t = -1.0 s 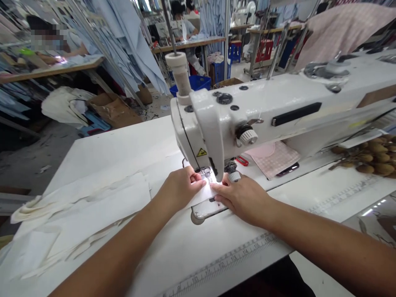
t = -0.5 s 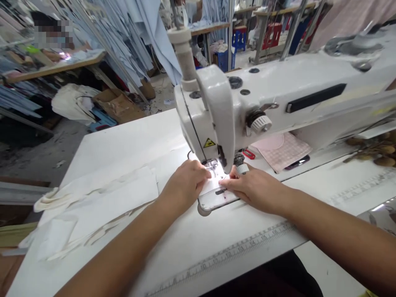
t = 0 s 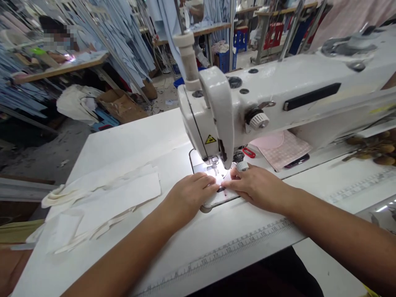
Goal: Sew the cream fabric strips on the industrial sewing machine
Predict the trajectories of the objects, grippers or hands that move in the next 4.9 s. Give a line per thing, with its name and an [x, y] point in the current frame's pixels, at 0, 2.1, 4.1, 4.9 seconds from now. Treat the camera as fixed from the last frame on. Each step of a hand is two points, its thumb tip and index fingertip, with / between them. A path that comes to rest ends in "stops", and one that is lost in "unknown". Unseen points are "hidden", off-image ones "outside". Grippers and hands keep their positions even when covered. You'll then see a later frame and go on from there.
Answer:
cream fabric strip: hidden outside [76, 268] [208, 208]
left hand: [210, 188]/[220, 188] outside outside [211, 191]/[211, 175]
right hand: [234, 186]/[222, 187] [229, 191]/[223, 190] [224, 197]/[217, 186] [220, 198]/[213, 178]

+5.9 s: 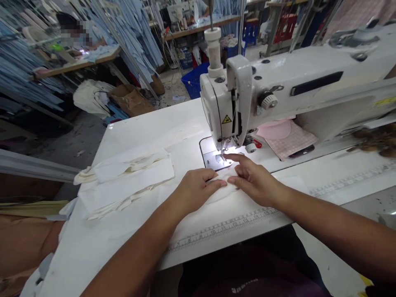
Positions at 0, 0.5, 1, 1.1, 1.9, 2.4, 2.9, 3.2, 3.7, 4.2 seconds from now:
cream fabric strip: [223, 185] [223, 181] [222, 183] [222, 183] [222, 177] [219, 170] [219, 167] [219, 166] [224, 170] [221, 169]
left hand: [225, 180]/[208, 191] [223, 179]/[216, 185] [223, 172]/[221, 178] [223, 171]/[221, 175] [222, 170]/[219, 175] [219, 160]/[216, 165] [217, 157]/[215, 162] [217, 156]/[214, 160] [220, 171]/[228, 173] [218, 165]/[224, 169]
right hand: [230, 178]/[223, 157] [230, 176]/[225, 157] [231, 173]/[228, 156] [230, 172]/[229, 157] [232, 177]/[227, 179] [230, 174]/[225, 166] [229, 173]/[225, 165] [230, 172]/[224, 164] [235, 174]/[227, 171] [233, 172]/[225, 167]

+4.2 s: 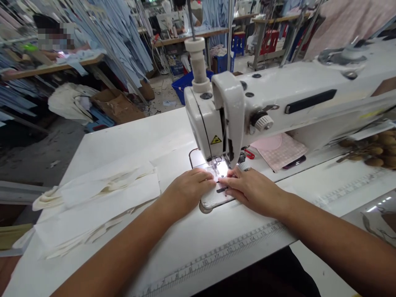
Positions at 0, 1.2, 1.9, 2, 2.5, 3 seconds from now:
cream fabric strip: [213, 186] [211, 186] [73, 251] [85, 248] [208, 240] [206, 252]
left hand: [209, 183]/[217, 187] [199, 178]/[205, 186] [32, 246]/[48, 237] [56, 250]/[71, 239] outside outside
right hand: [227, 190]/[217, 183] [225, 191]/[222, 193] [249, 207]/[240, 192] [255, 208]/[246, 193] unknown

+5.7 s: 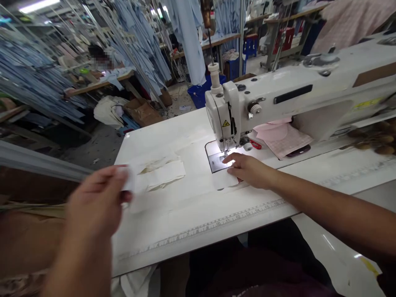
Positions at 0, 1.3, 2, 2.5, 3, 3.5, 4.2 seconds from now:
cream fabric strip: [179, 186] [223, 180] [221, 178] [222, 177] [224, 176] [222, 168] [222, 166]
left hand: [132, 168]/[130, 167] [223, 173]/[217, 182] [224, 169]/[223, 174] [223, 168]/[223, 171] [224, 169]/[224, 172] [221, 160]/[219, 160] [221, 156]/[217, 159]
right hand: [228, 171]/[223, 166] [228, 169]/[225, 158] [228, 167]/[227, 157] [229, 165]/[229, 156] [232, 169]/[228, 173] [230, 169]/[230, 163] [230, 169]/[229, 163]

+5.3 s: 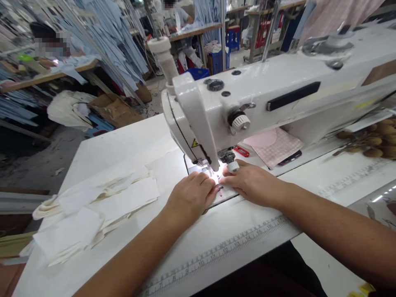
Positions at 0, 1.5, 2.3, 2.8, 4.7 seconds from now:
cream fabric strip: [217, 183] [213, 181] [214, 182] [214, 182] [168, 246]
left hand: [215, 186]/[212, 191] [215, 183]/[213, 184] [208, 189]/[216, 188] [207, 187]/[214, 184] outside
right hand: [230, 182]/[223, 187] [218, 180]/[220, 183] [227, 185]/[225, 189] [220, 187]/[220, 184] [270, 199]/[273, 197]

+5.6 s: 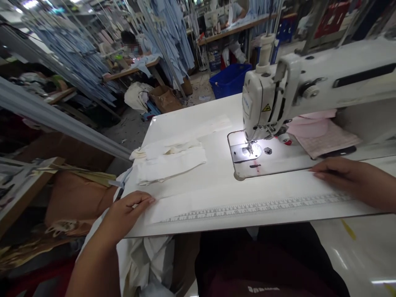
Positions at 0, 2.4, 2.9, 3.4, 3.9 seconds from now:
cream fabric strip: hidden [206, 168] [246, 173] [247, 168] [249, 168]
left hand: [154, 200]/[152, 204] [172, 146]/[167, 146] [251, 151]/[247, 152] [249, 160]/[244, 167] [250, 159]/[247, 165]
right hand: [314, 174]/[309, 176] [255, 162]/[247, 155] [252, 165]/[249, 149] [255, 163]/[250, 146] [255, 161]/[251, 146]

